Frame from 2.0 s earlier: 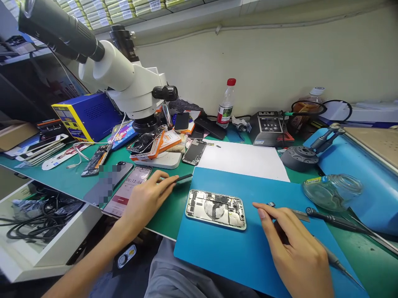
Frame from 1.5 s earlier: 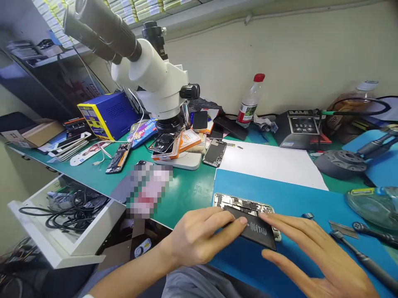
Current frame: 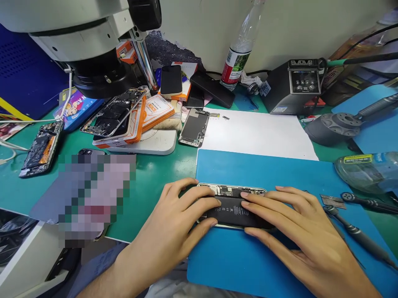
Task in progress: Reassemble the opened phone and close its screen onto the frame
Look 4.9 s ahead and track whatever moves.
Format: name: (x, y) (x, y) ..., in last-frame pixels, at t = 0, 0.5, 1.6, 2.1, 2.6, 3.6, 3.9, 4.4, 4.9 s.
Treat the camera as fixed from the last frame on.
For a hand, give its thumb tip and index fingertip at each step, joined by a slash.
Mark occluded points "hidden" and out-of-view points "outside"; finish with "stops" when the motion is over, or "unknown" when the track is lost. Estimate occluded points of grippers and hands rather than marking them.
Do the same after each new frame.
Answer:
phone screen assembly: (194, 127) (194, 127) (194, 127) (194, 127) (194, 127) (194, 127) (194, 127) (201, 122) (198, 123)
left hand: (213, 216)/(221, 204) (213, 214)/(221, 207) (203, 225)/(213, 212) (203, 228)/(214, 217) (198, 229)/(213, 217) (205, 227)/(214, 216) (198, 202)/(198, 195) (202, 143)/(192, 131) (204, 144)/(193, 134)
right hand: (254, 222)/(245, 203) (255, 223)/(242, 204) (255, 223)/(240, 208) (240, 219)/(231, 209) (241, 217)/(226, 206) (256, 213)/(235, 208) (253, 216)/(230, 206) (275, 234)/(256, 223) (288, 242)/(272, 235)

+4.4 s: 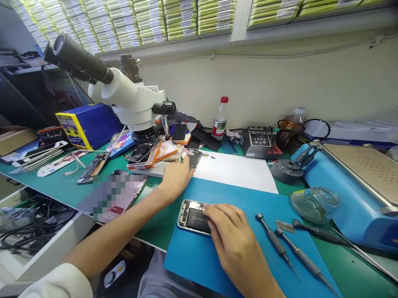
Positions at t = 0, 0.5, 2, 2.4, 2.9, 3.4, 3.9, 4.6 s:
phone screen assembly: (193, 159) (192, 160) (213, 187) (215, 192) (215, 198) stops
left hand: (191, 172)/(185, 164) (193, 174)/(186, 166) (200, 188)/(198, 185) (193, 190)/(194, 190) (188, 192)/(191, 195) stops
right hand: (214, 220)/(204, 212) (219, 224)/(207, 214) (214, 219)/(206, 214) (210, 217)/(203, 214) (208, 216)/(200, 211) (206, 217)/(198, 210) (207, 216)/(196, 210) (207, 217)/(194, 211)

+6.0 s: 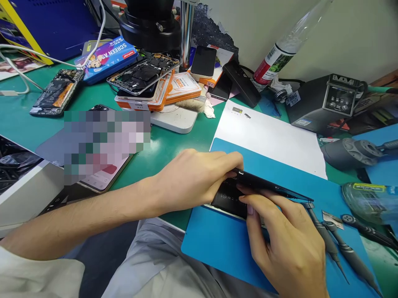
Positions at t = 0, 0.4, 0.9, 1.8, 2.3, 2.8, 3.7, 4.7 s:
right hand: (252, 204)/(244, 195) (249, 201)/(240, 193) (245, 200)/(234, 191) (315, 231)/(300, 233) (295, 223)/(280, 215) (286, 216)/(271, 206) (278, 211)/(263, 200) (287, 215)/(270, 203)

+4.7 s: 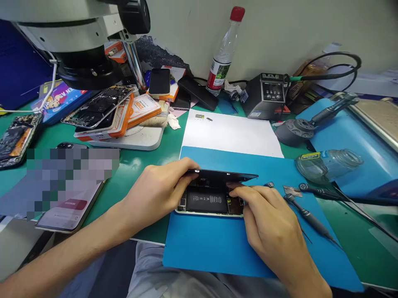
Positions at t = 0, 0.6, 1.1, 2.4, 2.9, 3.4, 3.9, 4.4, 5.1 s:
phone screen assembly: (223, 177) (216, 174) (217, 174) (221, 169) stops
left hand: (192, 173)/(197, 174) (194, 172)/(201, 160) (189, 173)/(200, 156) (187, 174)/(204, 154) (191, 172)/(203, 154) (189, 172)/(204, 155) (189, 173)/(206, 152) (189, 174)/(206, 156) (188, 172)/(203, 158)
right hand: (246, 197)/(231, 192) (284, 196)/(267, 188) (278, 197)/(268, 181) (207, 110)/(210, 105) (208, 118)/(210, 112) (212, 120)/(214, 113) (214, 125)/(217, 115) (247, 123)/(255, 115) (320, 153)/(336, 141)

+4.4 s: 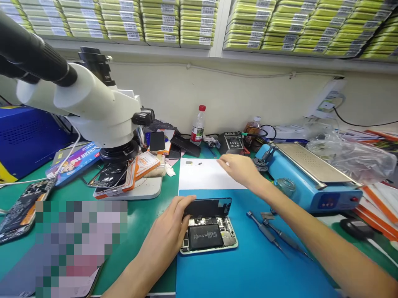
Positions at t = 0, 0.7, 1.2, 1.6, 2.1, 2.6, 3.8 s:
small glass bottle: (283, 187) (276, 189) (211, 180) (197, 184) (198, 189) stops
small metal connector bracket: (200, 163) (200, 163) (200, 163) (200, 163) (200, 163) (199, 164) (234, 256)
left hand: (186, 214)/(196, 198) (185, 213)/(195, 199) (185, 212)/(193, 197) (184, 213)/(193, 195) (183, 213)/(191, 192) (183, 206)/(182, 185) (230, 253)/(234, 240)
right hand: (220, 167)/(224, 160) (267, 183)/(276, 172) (208, 181)/(207, 158) (191, 190)/(189, 172) (203, 163)/(204, 158) (200, 170)/(199, 162) (232, 249)/(238, 267)

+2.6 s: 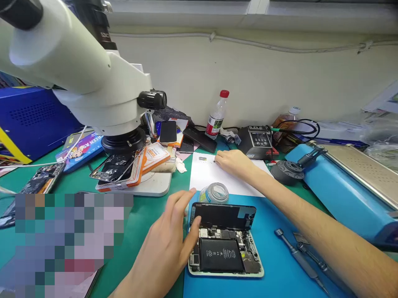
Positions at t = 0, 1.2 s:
phone screen assembly: (223, 216) (236, 230)
small metal connector bracket: (215, 161) outside
left hand: (195, 216)/(196, 190) outside/(277, 293)
right hand: (214, 169)/(214, 160) outside

